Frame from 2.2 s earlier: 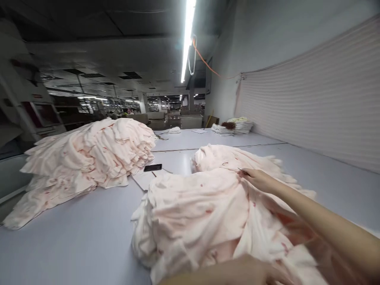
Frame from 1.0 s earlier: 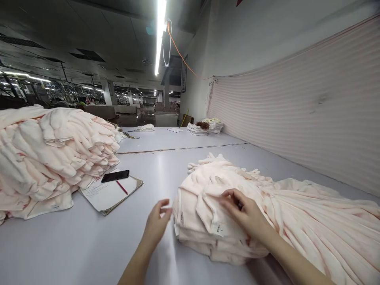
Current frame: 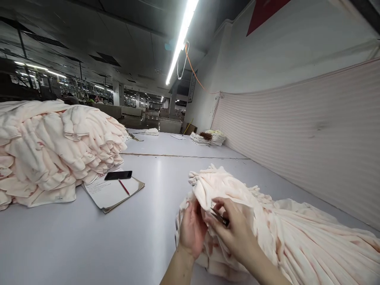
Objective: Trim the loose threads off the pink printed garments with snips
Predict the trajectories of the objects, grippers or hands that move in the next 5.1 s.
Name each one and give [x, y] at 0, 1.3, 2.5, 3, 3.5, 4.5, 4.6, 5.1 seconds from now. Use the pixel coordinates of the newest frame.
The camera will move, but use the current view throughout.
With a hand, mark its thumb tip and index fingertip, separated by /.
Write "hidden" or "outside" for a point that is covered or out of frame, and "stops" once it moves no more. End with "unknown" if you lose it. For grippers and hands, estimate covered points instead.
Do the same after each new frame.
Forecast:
dark metal thread snips: [220, 218] [243, 196] [227, 194] [223, 199] [218, 195] [197, 199] [199, 199] [203, 199]
bundle of pink printed garments: [255, 230] [244, 225] [238, 221] [233, 222] [238, 222] [241, 221] [240, 220] [238, 218]
left hand: [192, 201]/[201, 191] [195, 223]/[185, 210] [188, 210]/[187, 204] [224, 196]/[228, 192] [236, 257]/[231, 235] [190, 206]/[194, 207] [189, 206]/[194, 206] [191, 204]/[196, 202]
right hand: [216, 213]/[216, 206] [232, 194]/[233, 191] [225, 192]/[226, 185] [213, 199]/[210, 198] [217, 195]/[221, 198] [195, 201]/[197, 202] [197, 201]/[198, 202] [200, 201]/[199, 203]

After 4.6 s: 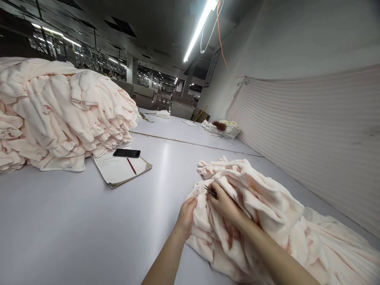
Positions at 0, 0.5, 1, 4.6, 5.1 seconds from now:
dark metal thread snips: [212, 192] [216, 193] [221, 196] [223, 191] [244, 178]
bundle of pink printed garments: [261, 226] [260, 223] [266, 221] [263, 220] [269, 218]
left hand: [200, 198]/[205, 198] [203, 196]/[207, 194] [210, 192]/[213, 190] [203, 237]/[198, 224] [209, 208]/[204, 203]
right hand: [209, 194]/[210, 195] [213, 194]/[211, 196] [222, 198]/[214, 191] [221, 196]/[221, 195] [239, 183]/[241, 182]

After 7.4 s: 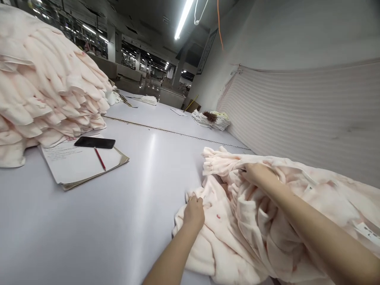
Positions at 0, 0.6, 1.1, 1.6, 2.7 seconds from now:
dark metal thread snips: hidden [232, 172] [224, 177] [206, 194] [216, 206]
bundle of pink printed garments: [273, 222] [269, 226] [265, 224] [262, 226] [269, 227]
left hand: [201, 208]/[205, 206] [198, 219]/[200, 227] [200, 201]/[200, 197] [175, 206]/[175, 197] [243, 280]/[243, 258]

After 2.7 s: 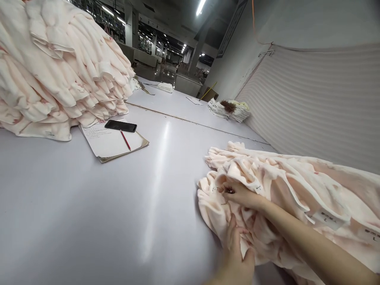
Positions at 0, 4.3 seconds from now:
dark metal thread snips: [227, 190] [127, 219]
bundle of pink printed garments: [279, 214] [240, 185]
left hand: [246, 251]/[249, 235] [117, 210]/[136, 198]
right hand: [220, 196]/[219, 196] [138, 224]/[132, 207]

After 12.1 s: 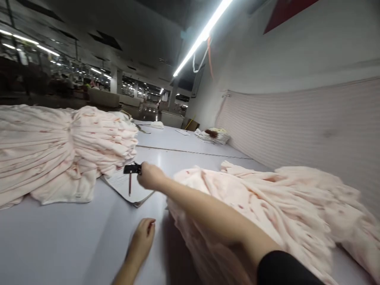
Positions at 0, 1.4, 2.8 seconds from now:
dark metal thread snips: [138, 169] [328, 205] hidden
bundle of pink printed garments: [226, 222] [253, 249] hidden
left hand: [153, 224]/[155, 222] [236, 175]/[230, 172] unknown
right hand: [153, 170]/[156, 168] [319, 199]/[310, 195] unknown

